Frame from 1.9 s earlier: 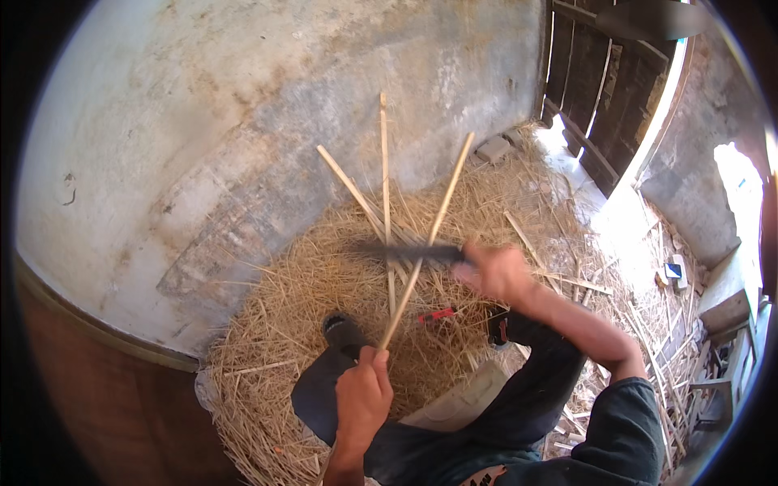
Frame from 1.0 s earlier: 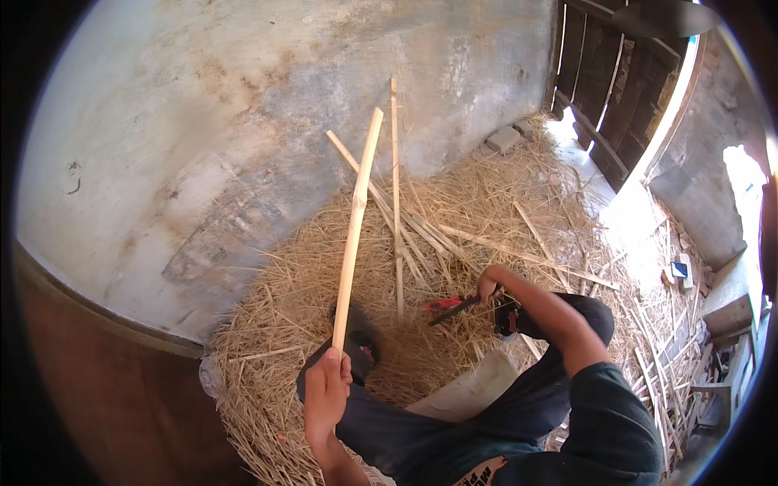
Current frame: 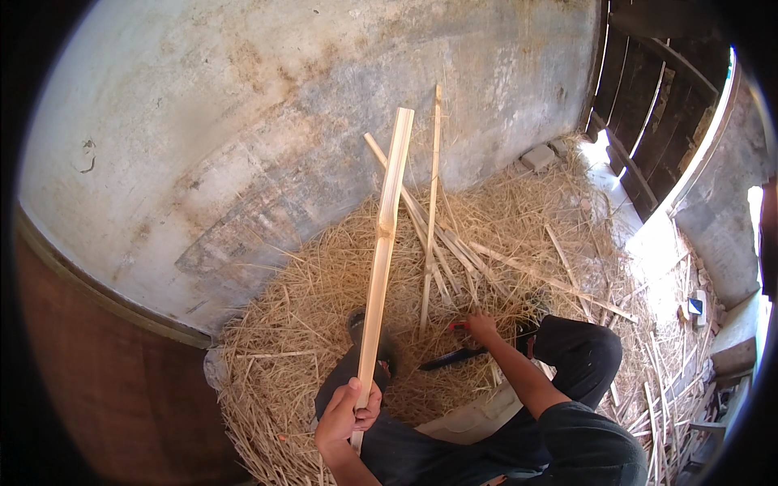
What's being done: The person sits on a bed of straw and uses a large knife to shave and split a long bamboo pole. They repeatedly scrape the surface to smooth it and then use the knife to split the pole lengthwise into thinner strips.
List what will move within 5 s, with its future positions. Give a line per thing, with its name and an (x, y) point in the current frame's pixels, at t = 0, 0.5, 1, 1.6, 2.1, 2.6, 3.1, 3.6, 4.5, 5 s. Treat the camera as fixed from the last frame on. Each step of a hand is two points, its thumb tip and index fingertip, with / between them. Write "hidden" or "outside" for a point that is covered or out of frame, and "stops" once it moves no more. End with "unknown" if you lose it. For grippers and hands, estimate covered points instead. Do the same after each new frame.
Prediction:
long bamboo strip: (379, 277) (386, 273) (383, 276) (383, 275) (398, 273) (451, 284) (453, 285) (480, 290) (477, 321) (487, 321)
red utility knife: (459, 326) (458, 325) (459, 322) (465, 242) (512, 244) (492, 247) (511, 250) (571, 232) (577, 277) (528, 327)
left hand: (351, 375)/(372, 403) (354, 376)/(375, 405) (352, 377)/(374, 405) (354, 373)/(377, 399) (364, 377)/(385, 399) (391, 399)/(409, 421) (391, 400)/(411, 422) (407, 404)/(421, 423) (469, 363)/(468, 374) (477, 366)/(470, 370)
right hand: (471, 331)/(469, 316) (470, 330)/(468, 315) (467, 330)/(470, 317) (489, 240)/(474, 234) (519, 250)/(511, 243) (502, 253)/(493, 249) (522, 258)/(517, 253) (554, 214)/(518, 207) (575, 280)/(538, 277) (512, 343)/(520, 311)

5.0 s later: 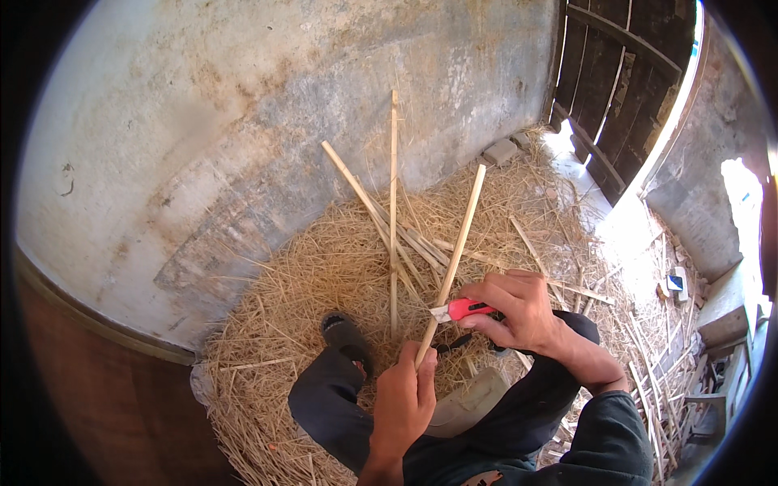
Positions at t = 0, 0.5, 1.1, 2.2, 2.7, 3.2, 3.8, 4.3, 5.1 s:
long bamboo strip: (438, 310) (430, 313) (437, 352) (422, 334) (411, 345) (418, 344) (418, 361) (420, 347) (417, 371)
red utility knife: (467, 310) (459, 311) (537, 193) (450, 321) (466, 297) (452, 326) (524, 238) (452, 329) (524, 231)
left hand: (431, 353)/(427, 359) (422, 353)/(423, 356) (425, 381)/(425, 383) (412, 365)/(416, 374) (407, 370)/(408, 374) (414, 366)/(414, 371) (410, 389)/(411, 397) (409, 371)/(416, 382) (406, 399)/(409, 407)
right hand: (460, 328)/(464, 296) (456, 328)/(455, 290) (521, 202)/(524, 194) (447, 324)/(450, 301) (469, 302)/(471, 284) (446, 338)/(448, 315) (510, 246)/(508, 235) (446, 343)/(448, 318) (517, 237)/(516, 227)

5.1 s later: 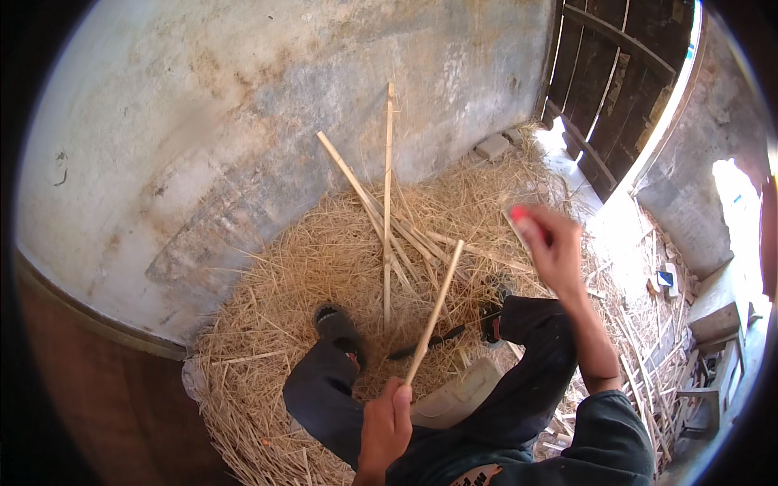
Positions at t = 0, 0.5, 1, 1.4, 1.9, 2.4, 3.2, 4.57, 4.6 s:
long bamboo strip: (417, 358) (416, 340) (421, 356) (408, 356) (416, 349) (431, 370) (425, 346) stops
red utility knife: (523, 219) (452, 310) (479, 263) (492, 276) (444, 322) (514, 208) (450, 326) stops
left hand: (406, 387)/(408, 396) (409, 366)/(410, 373) (409, 382)/(408, 392) (395, 377)/(402, 395) (401, 369)/(413, 388) (411, 391)/(418, 411) (409, 366)/(420, 391) (408, 379)/(418, 398) (409, 378)/(419, 396)
right hand: (516, 224)/(515, 215) (446, 324)/(448, 302) (480, 260)/(484, 246) (490, 271)/(495, 264) (441, 334)/(444, 311) (504, 219)/(504, 212) (445, 337)/(447, 315) stops

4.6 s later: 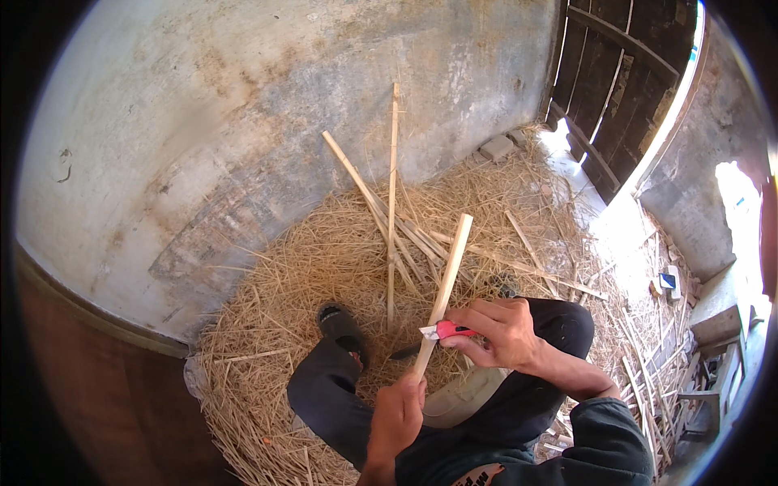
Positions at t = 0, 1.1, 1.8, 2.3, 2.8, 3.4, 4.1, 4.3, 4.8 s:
long bamboo strip: (425, 350) (411, 359) (421, 348) (415, 358) (421, 347) (431, 367) (417, 350) stops
red utility knife: (452, 329) (495, 276) (454, 321) (506, 248) (458, 328) (528, 206) (459, 333) (459, 334) (460, 326)
left hand: (412, 376)/(422, 394) (399, 387)/(409, 399) (414, 374)/(416, 381) (408, 384)/(410, 395) (418, 372)/(417, 380) (420, 391)/(413, 401) (416, 379)/(407, 388) stops
right hand: (446, 341)/(451, 318) (487, 281)/(489, 268) (449, 330)/(453, 308) (497, 250)/(498, 239) (451, 344)/(456, 315) (510, 227)/(513, 212) (451, 348)/(453, 321) (451, 349)/(454, 322) (452, 339)/(456, 315)

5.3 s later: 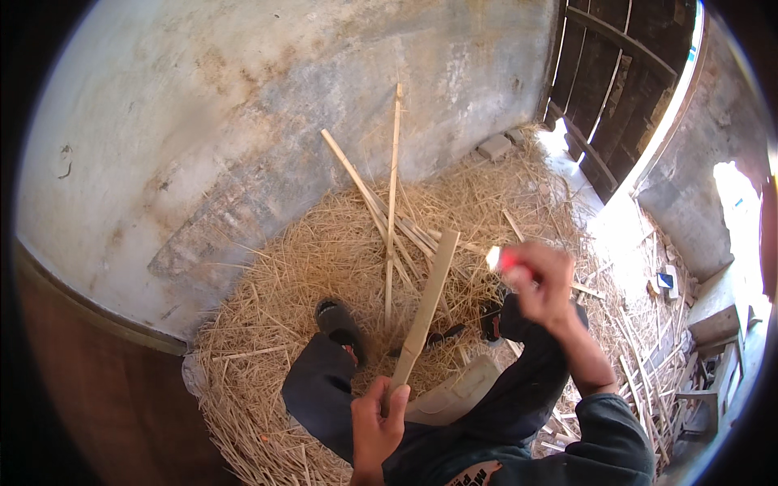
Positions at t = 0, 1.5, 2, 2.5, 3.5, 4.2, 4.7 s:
long bamboo strip: (407, 360) (415, 345) (425, 361) (412, 349) (334, 305) (396, 293) (395, 298)
red utility knife: (511, 261) (445, 317) (493, 214) (442, 324) (511, 204) (533, 217) (536, 217)
left hand: (406, 388)/(402, 397) (411, 369)/(410, 390) (414, 387)/(412, 399) (406, 371)/(406, 386) (348, 311)/(331, 319) (394, 271)/(372, 320) (353, 274)/(361, 249)
right hand: (504, 267)/(503, 252) (443, 325)/(446, 303) (484, 232)/(484, 223) (437, 336)/(440, 312) (502, 212)/(509, 197) (520, 207)/(496, 181) (513, 210)/(498, 210)

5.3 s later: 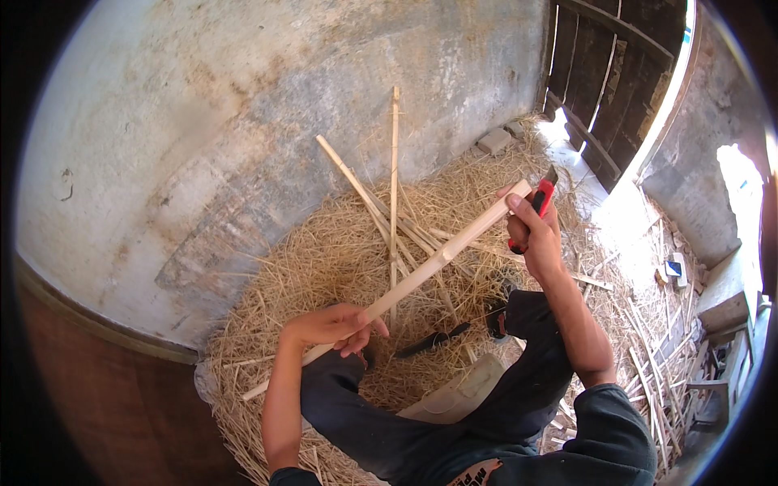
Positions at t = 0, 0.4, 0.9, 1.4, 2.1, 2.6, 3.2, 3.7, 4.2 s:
long bamboo strip: (391, 298) (382, 307) (384, 315) (406, 329) (489, 319) (475, 281) (444, 182) (453, 185) (446, 185)
red utility knife: (539, 207) (552, 196) (554, 201) (556, 202) (605, 154) (610, 119) (455, 311) (432, 323) (438, 296)
left hand: (366, 316)/(382, 333) (360, 342)/(355, 323) (341, 364)/(333, 353) (359, 386)/(359, 377) (347, 451)/(357, 402) (362, 416)/(366, 421) (365, 356)/(395, 373) (383, 358)/(404, 379) (389, 357)/(404, 375)
right hand: (515, 197)/(500, 194) (535, 182)/(521, 181) (539, 189)/(523, 184) (543, 190)/(524, 186) (591, 134)/(574, 133) (603, 97)/(584, 93) (450, 325)/(446, 291) (429, 337)/(434, 306) (435, 308)/(439, 281)

